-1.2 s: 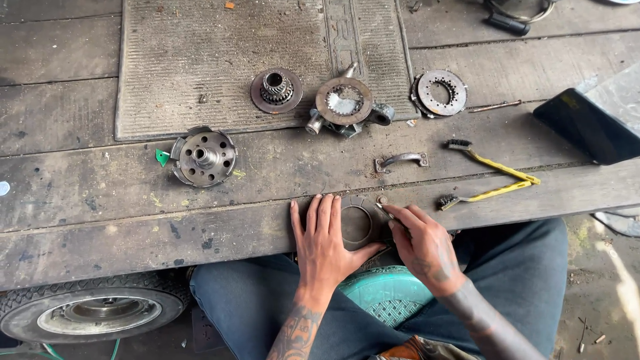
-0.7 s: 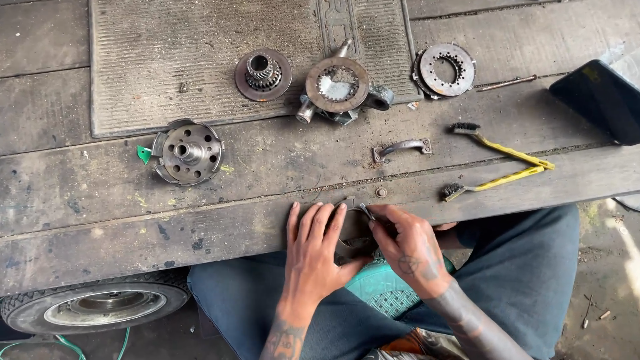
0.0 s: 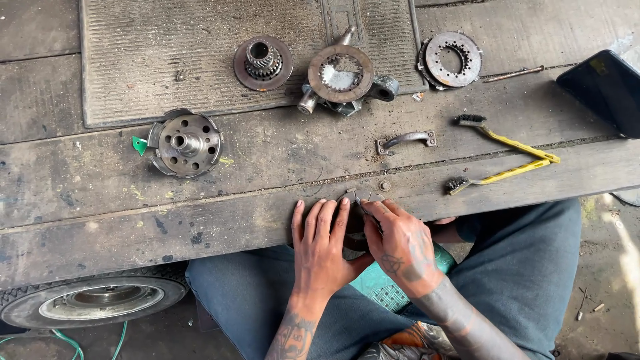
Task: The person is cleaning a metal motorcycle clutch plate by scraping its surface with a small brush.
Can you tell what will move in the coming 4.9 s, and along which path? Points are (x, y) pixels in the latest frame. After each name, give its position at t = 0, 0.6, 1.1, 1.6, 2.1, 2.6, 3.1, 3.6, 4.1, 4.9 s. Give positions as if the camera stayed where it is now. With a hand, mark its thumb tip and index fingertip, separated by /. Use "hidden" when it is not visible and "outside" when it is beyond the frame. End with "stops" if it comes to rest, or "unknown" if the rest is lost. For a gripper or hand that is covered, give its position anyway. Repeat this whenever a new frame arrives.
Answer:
small thin metal scraper: (364, 211) (363, 212) (359, 208) (359, 206) (357, 204) (354, 203) (356, 202) (356, 202) (354, 201) (406, 207)
left hand: (379, 242)/(346, 199) (368, 240)/(347, 201) (367, 239)/(347, 201) (365, 239)/(346, 202) (364, 240)/(347, 202) (357, 234)/(346, 202) (369, 239)/(346, 202) (372, 236)/(346, 201) (367, 239)/(347, 202) (368, 242)/(347, 203)
right hand: (368, 221)/(361, 204) (365, 222)/(361, 208) (363, 217)/(358, 208) (362, 213)/(356, 204) (361, 213)/(357, 205) (362, 218)/(356, 203) (363, 212)/(358, 201) (362, 212)/(355, 202) (362, 214)/(355, 202) (364, 208)/(354, 195)

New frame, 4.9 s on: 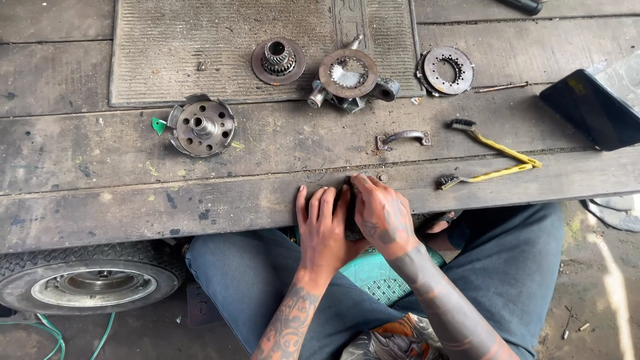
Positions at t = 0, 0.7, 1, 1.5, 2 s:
brown ring-shaped clutch plate: (350, 212) (380, 249) (464, 359) outside (424, 304)
small thin metal scraper: (402, 197) (456, 203) (498, 229) (559, 310) (474, 277)
left hand: (365, 228)/(348, 189) (402, 274)/(367, 241) outside/(408, 359) outside (418, 325)/(365, 255)
right hand: (363, 199)/(354, 187) (456, 217)/(452, 201) (498, 245)/(493, 222) (544, 322)/(524, 294) (455, 288)/(449, 288)

